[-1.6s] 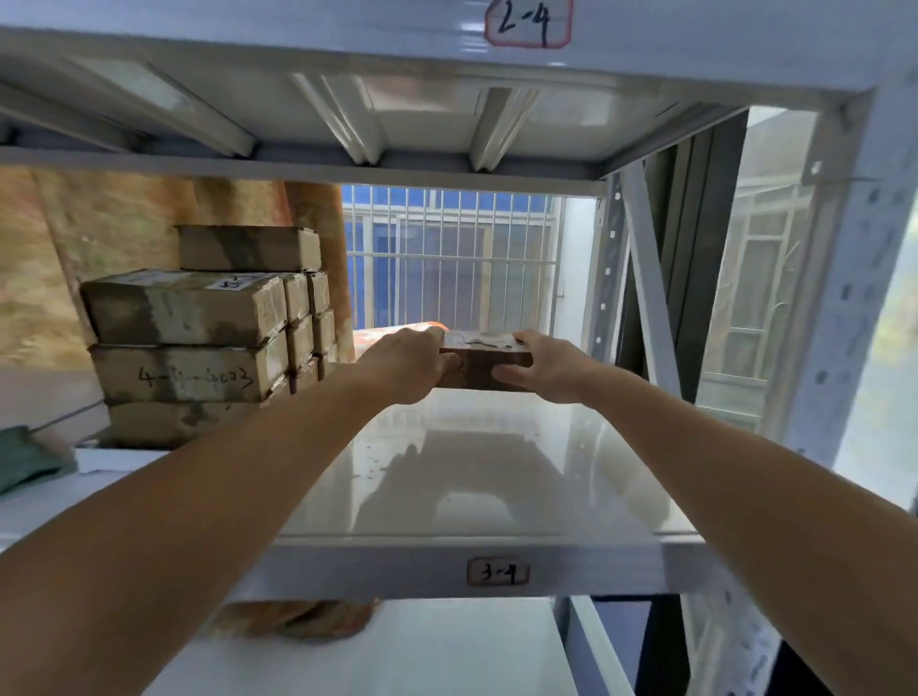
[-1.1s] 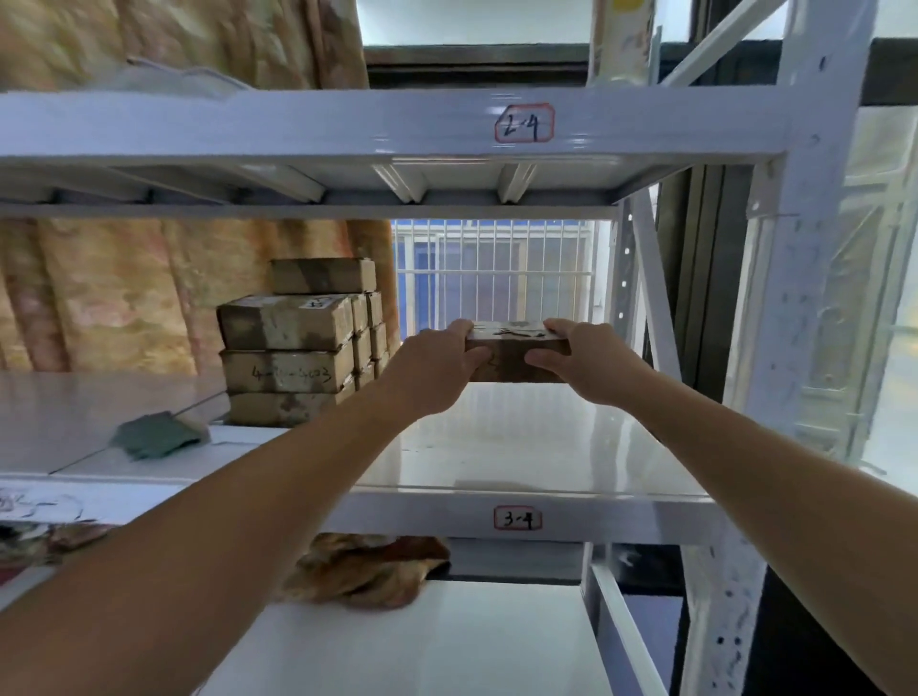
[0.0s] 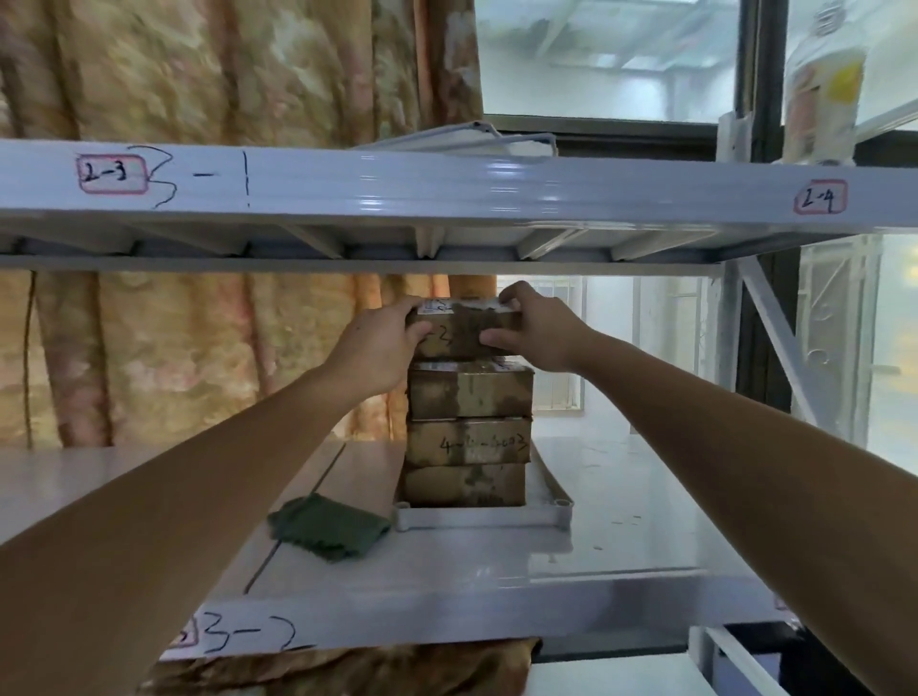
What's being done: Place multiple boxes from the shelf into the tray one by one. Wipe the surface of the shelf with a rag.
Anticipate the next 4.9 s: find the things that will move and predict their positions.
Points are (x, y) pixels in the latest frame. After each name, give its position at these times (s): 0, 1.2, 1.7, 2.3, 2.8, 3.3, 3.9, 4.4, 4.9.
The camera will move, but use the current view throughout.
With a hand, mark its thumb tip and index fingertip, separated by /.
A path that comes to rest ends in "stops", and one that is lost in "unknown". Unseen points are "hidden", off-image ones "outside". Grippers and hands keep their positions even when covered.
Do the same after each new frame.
green rag: (328, 527) (328, 527) (328, 527) (328, 527) (328, 527) (328, 527) (315, 520) (564, 492) (678, 515)
left hand: (427, 316)/(428, 298) (429, 328)/(413, 306) (406, 348)/(383, 330) (411, 478)/(389, 462) (367, 563)/(355, 550) (266, 545)/(262, 530) (277, 537)/(279, 506) (494, 517)/(471, 509) (694, 530)/(655, 485)
right hand: (483, 335)/(502, 302) (482, 340)/(496, 310) (506, 345)/(530, 321) (550, 492)/(562, 446) (446, 580)/(455, 541) (277, 557)/(298, 514) (335, 522)/(319, 513) (593, 494)/(561, 480) (710, 523)/(690, 513)

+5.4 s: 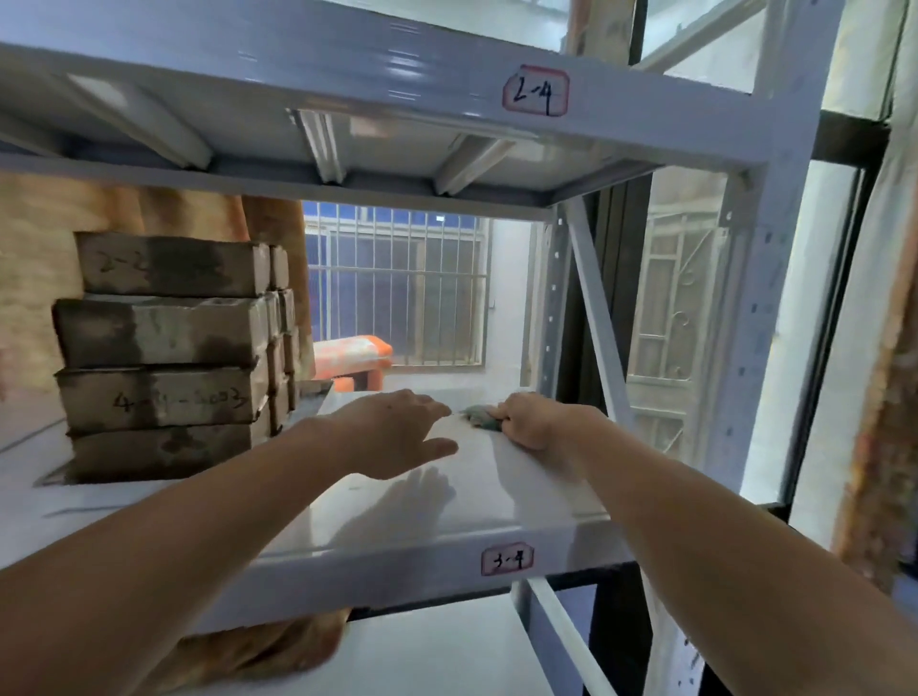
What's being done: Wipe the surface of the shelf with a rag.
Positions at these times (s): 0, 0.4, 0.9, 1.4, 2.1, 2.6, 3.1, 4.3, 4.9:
green rag: (483, 418) (495, 396) (431, 426) (399, 400) (372, 476) (480, 454) (507, 446) (394, 436) (408, 415)
left hand: (459, 442)/(452, 403) (456, 423)/(445, 394) (430, 399)/(422, 376) (400, 423)/(394, 395) (398, 408)/(400, 390) (470, 445)/(451, 454) (516, 451)/(500, 453) (391, 431)/(395, 443) (414, 411)/(394, 399)
right hand: (508, 420)/(501, 424) (528, 397)/(513, 395) (438, 426)/(423, 435) (434, 401)/(396, 398) (368, 500)/(352, 463) (491, 445)/(478, 409) (570, 398)/(556, 370) (552, 442)/(530, 418) (529, 454)/(505, 428)

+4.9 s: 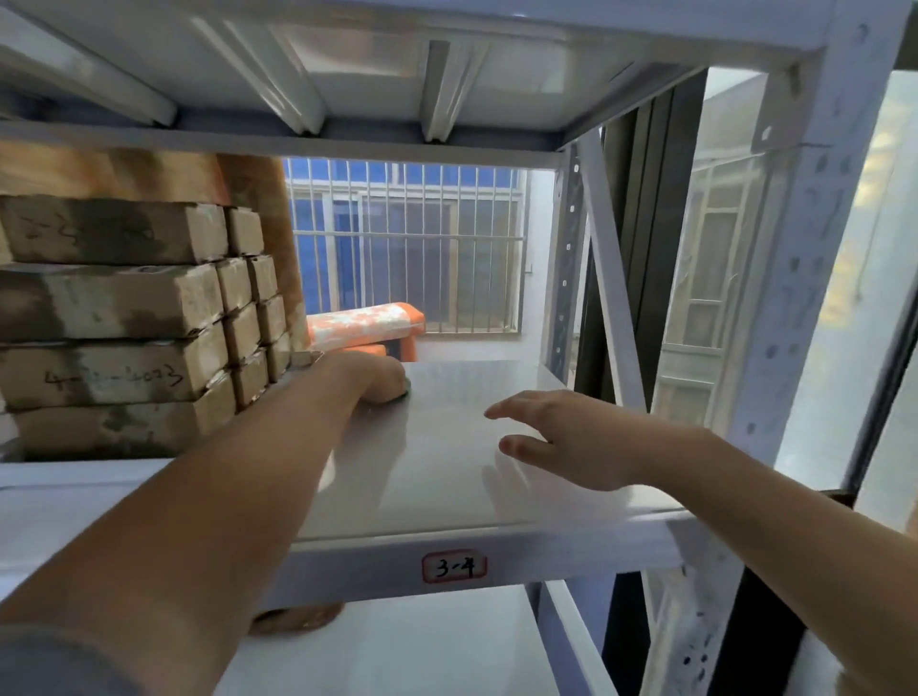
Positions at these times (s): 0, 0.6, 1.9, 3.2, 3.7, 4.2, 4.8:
green rag: (403, 387) (428, 379) (370, 477) (355, 457) (103, 572) (499, 411) (522, 406)
left hand: (400, 385)/(384, 371) (425, 373)/(420, 352) (359, 452)/(365, 426) (166, 453)/(206, 440) (154, 454)/(197, 428) (225, 463)/(267, 430) (297, 463)/(335, 435)
right hand: (502, 441)/(482, 408) (525, 430)/(513, 389) (357, 457)/(348, 438) (385, 461)/(345, 454) (127, 577)/(52, 550) (510, 423)/(487, 407) (514, 432)/(510, 417)

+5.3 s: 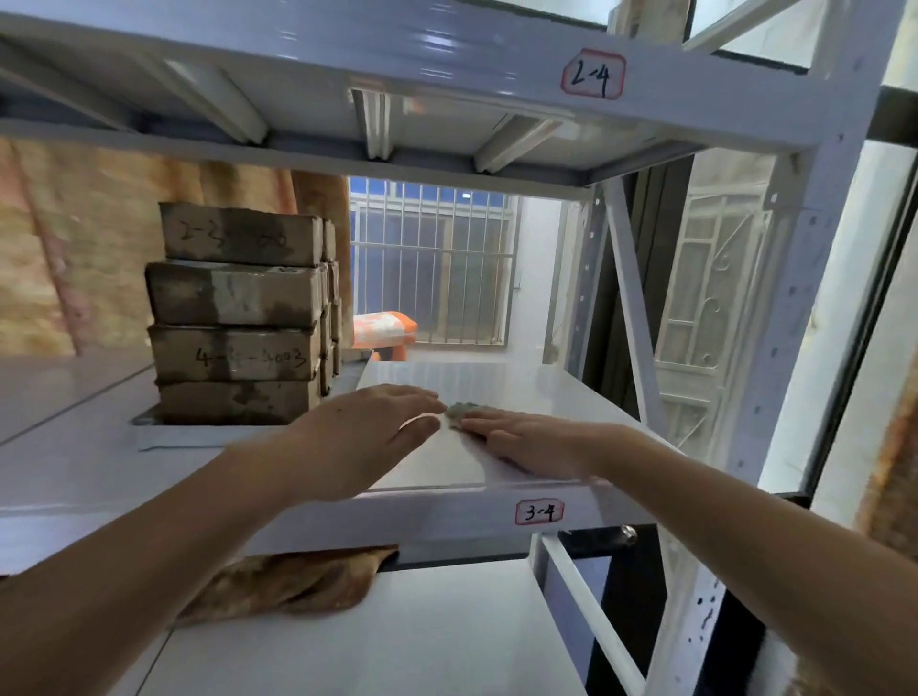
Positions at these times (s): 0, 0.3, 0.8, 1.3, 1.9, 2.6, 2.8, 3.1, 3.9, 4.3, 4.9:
green rag: (463, 413) (543, 375) (427, 373) (550, 403) (373, 499) (525, 430) (468, 456) (490, 459) (484, 450) (486, 463) (414, 394)
left hand: (436, 418)/(450, 403) (443, 402)/(456, 386) (413, 407)/(424, 391) (406, 415)/(422, 399) (418, 413)/(428, 401) (437, 417)/(445, 399) (441, 458)/(463, 409) (467, 465)/(460, 450) (442, 445)/(466, 428) (465, 451)/(465, 439) (392, 393)/(399, 373)
right hand: (489, 428)/(472, 407) (543, 383)/(539, 376) (427, 386)/(424, 399) (548, 415)/(532, 415) (382, 506)/(350, 485) (528, 451)/(507, 437) (485, 472)/(463, 452) (508, 444)/(498, 439) (527, 439)/(520, 428) (501, 445)/(503, 436) (435, 388)/(429, 372)

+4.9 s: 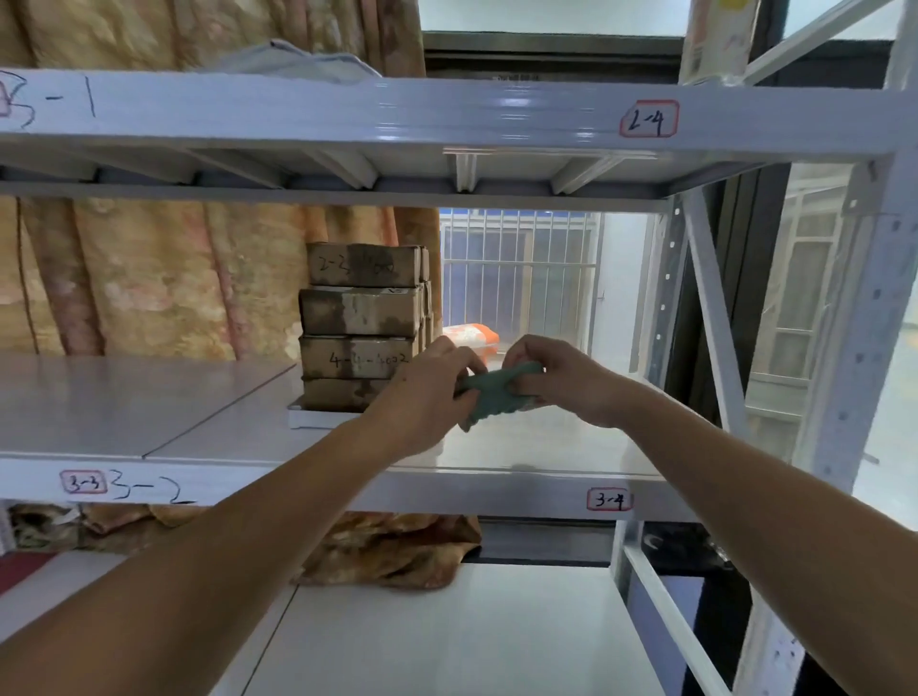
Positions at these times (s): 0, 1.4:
green rag: (498, 392) (436, 405)
left hand: (480, 390)/(486, 373) (422, 396)/(444, 388)
right hand: (516, 387)/(511, 374) (441, 381)/(439, 382)

